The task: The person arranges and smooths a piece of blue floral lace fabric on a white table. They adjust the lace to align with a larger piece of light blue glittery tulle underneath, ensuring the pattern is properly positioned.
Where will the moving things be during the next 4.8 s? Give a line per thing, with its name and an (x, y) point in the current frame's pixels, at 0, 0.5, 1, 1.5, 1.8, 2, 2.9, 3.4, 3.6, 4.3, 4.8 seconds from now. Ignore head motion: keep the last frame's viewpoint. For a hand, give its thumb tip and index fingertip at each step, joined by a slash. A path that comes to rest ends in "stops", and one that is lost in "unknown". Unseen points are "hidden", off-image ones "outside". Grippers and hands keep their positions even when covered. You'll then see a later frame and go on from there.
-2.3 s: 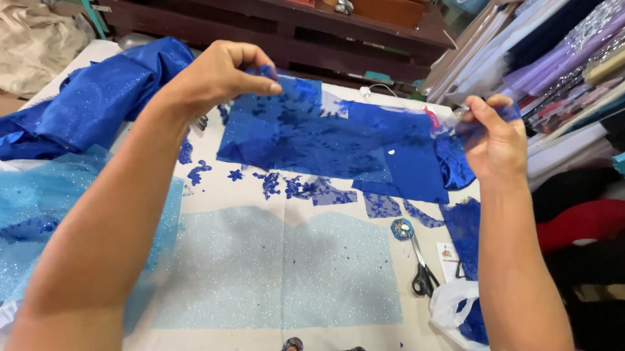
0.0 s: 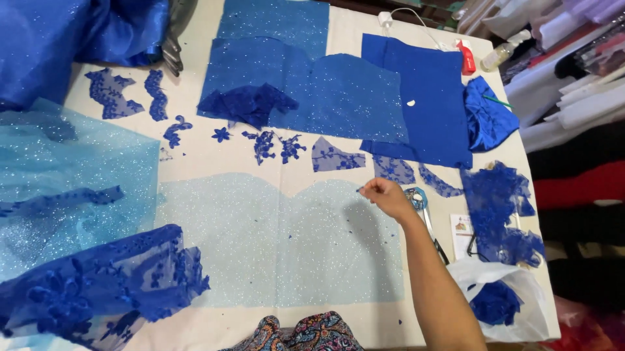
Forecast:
large blue floral lace piece: hidden hidden (164, 312) outside (288, 248) (284, 226) (283, 228) stops
right hand: (363, 193)/(363, 193) (236, 259)/(232, 193) (321, 266)/(307, 260) outside (410, 215)/(404, 218) (353, 183)/(352, 189) (331, 249)/(337, 248) (338, 251)/(341, 251) (339, 257)/(345, 252) (317, 290)/(322, 293) (314, 289)/(323, 285)

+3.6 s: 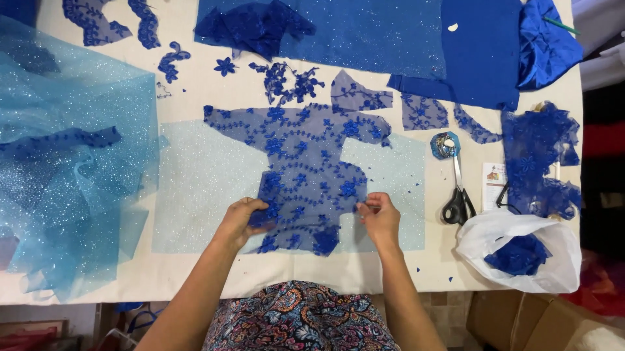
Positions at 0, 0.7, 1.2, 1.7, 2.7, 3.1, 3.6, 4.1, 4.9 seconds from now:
left hand: (271, 204)/(263, 206) (259, 194)/(250, 193) (249, 189)/(241, 187) (242, 220)/(244, 214) (269, 252)/(264, 252) (268, 256)/(267, 246) (273, 248)/(271, 254) (270, 243)/(269, 241) (275, 247)/(269, 242)
right hand: (360, 207)/(366, 202) (334, 239)/(340, 243) (332, 239)/(341, 235) (334, 240)/(341, 241) (351, 255)/(353, 252) (354, 251)/(356, 250) (349, 245)/(352, 247) (353, 235)/(354, 241) (351, 247)/(354, 242)

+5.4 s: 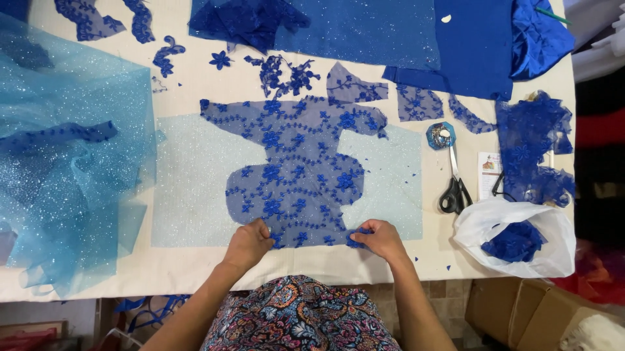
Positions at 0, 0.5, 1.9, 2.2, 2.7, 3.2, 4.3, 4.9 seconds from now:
left hand: (271, 243)/(268, 240) (269, 245)/(265, 242) (262, 244)/(263, 245) (262, 243)/(262, 245) (261, 244)/(261, 247) (261, 245)/(258, 248) (277, 209)/(252, 176) (276, 211)/(254, 175)
right hand: (354, 238)/(357, 235) (353, 239)/(357, 236) (354, 240)/(359, 237) (356, 242)/(361, 239) (365, 241)/(372, 239) (373, 236)/(379, 235) (356, 175)/(365, 170) (366, 174)/(370, 173)

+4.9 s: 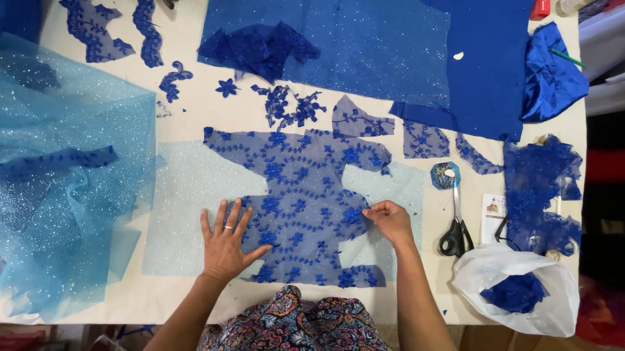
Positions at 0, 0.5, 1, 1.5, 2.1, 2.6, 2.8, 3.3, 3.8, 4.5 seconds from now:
left hand: (271, 247)/(251, 208) (259, 234)/(236, 203) (246, 176)/(225, 154) (250, 176)/(227, 151) (251, 176)/(227, 151) (253, 177)/(227, 151) (253, 177)/(227, 151) (251, 178)/(224, 152) (252, 177)/(221, 151) (237, 170)/(211, 146)
right hand: (365, 213)/(370, 212) (371, 210)/(375, 209) (382, 162)/(388, 161) (383, 160)/(391, 160) (409, 143)/(416, 141) (408, 140)/(413, 137) (399, 147)/(403, 144) (339, 169)/(349, 170) (341, 171)/(345, 174) (351, 168)/(356, 170)

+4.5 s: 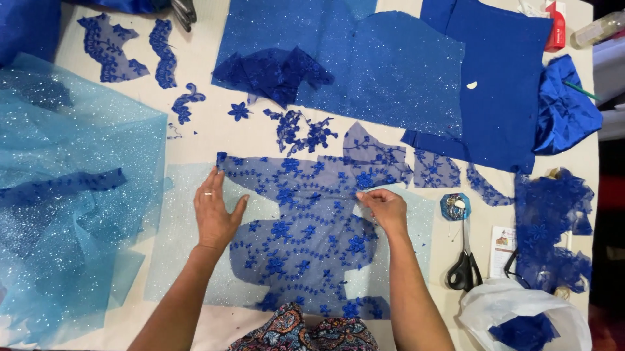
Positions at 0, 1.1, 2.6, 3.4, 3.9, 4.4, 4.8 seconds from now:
left hand: (246, 196)/(221, 171) (209, 158)/(203, 154) (308, 215)/(305, 191) (324, 243)/(311, 203) (309, 273)/(316, 246) (262, 326)/(276, 303) (270, 340)/(276, 312)
right hand: (361, 197)/(365, 198) (390, 172)/(391, 174) (368, 178)/(377, 170) (349, 209)/(350, 204) (320, 257)/(318, 245) (332, 329)/(322, 305) (341, 337)/(338, 329)

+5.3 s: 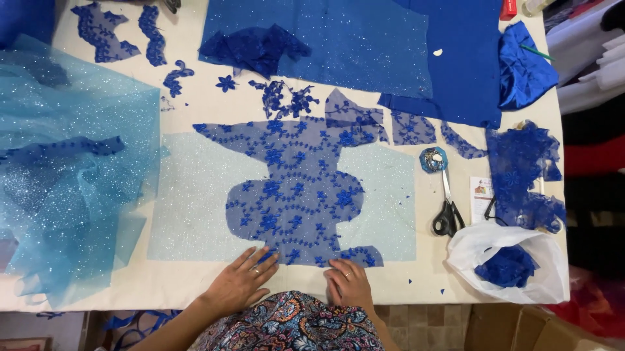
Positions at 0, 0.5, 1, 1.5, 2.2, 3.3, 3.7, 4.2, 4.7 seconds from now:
left hand: (272, 295)/(280, 265) (231, 284)/(234, 264) (203, 277)/(182, 254) (199, 276)/(172, 255) stops
right hand: (328, 279)/(327, 271) (351, 281)/(354, 273) (385, 277)/(385, 280) stops

